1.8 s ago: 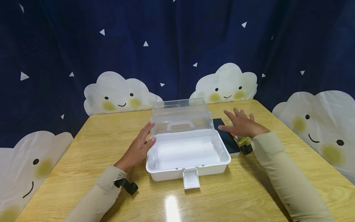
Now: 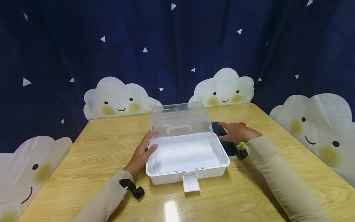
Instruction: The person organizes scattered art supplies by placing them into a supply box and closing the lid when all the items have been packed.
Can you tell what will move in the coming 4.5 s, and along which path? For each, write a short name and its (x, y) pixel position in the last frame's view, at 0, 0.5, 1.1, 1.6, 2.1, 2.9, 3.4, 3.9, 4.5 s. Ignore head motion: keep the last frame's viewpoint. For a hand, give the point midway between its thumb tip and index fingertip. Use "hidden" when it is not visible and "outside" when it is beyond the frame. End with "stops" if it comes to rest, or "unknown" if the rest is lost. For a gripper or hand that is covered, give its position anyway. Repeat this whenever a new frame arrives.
clear palette case with dark teal lid: (225, 141) (225, 141) (225, 141) (225, 141) (225, 141) (223, 136) (223, 135) (224, 134) (224, 127)
right hand: (219, 131) (216, 136) (215, 138) (215, 138) (216, 140) (221, 143) (218, 142) (220, 136) (226, 128)

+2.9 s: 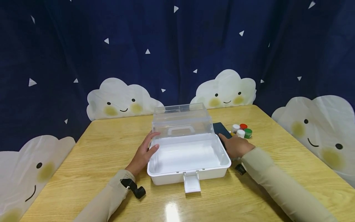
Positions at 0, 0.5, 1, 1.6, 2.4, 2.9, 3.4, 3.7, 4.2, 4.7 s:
clear palette case with dark teal lid: (224, 138) (224, 136) (225, 135) (225, 128) (226, 120) (225, 112) (226, 104) (223, 102) (215, 104) (208, 107)
right hand: (222, 144) (220, 143) (222, 137) (227, 130) (229, 118) (232, 112) (233, 107) (231, 106) (224, 107) (220, 111)

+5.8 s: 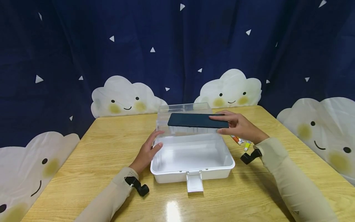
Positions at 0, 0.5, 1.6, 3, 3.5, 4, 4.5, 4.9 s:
clear palette case with dark teal lid: (198, 122) (196, 131) (194, 145) (193, 153) (193, 154) (193, 156) stops
right hand: (216, 124) (214, 131) (213, 141) (206, 152) (206, 154) (207, 151) (209, 150) (212, 152)

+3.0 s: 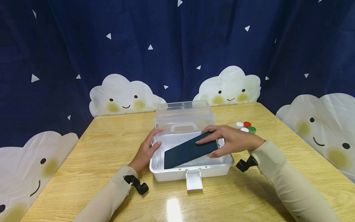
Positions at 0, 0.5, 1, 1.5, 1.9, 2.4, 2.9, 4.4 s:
clear palette case with dark teal lid: (191, 151) (192, 152) (192, 154) (193, 154) (195, 154) (196, 155) (197, 156) (196, 160)
right hand: (205, 150) (205, 152) (205, 149) (208, 148) (211, 150) (214, 152) stops

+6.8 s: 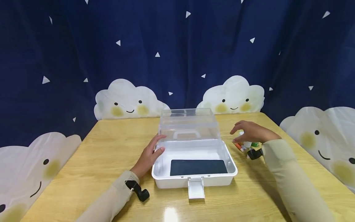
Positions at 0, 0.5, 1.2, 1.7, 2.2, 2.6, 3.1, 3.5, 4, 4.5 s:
right hand: (233, 139) (238, 140) (241, 144) (239, 146) (239, 146) (240, 147) stops

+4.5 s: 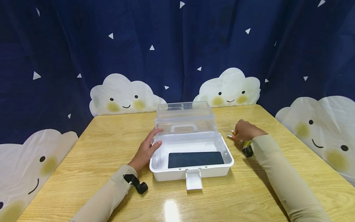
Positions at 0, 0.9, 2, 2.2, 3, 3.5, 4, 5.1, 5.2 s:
small orange paint tube: (232, 138) (231, 132) (225, 122) (224, 121) (220, 122) (216, 123) (212, 126) (209, 130) (208, 130)
right hand: (239, 140) (235, 133) (229, 126) (229, 125) (225, 124) (220, 127) (217, 129) (213, 133) (213, 133)

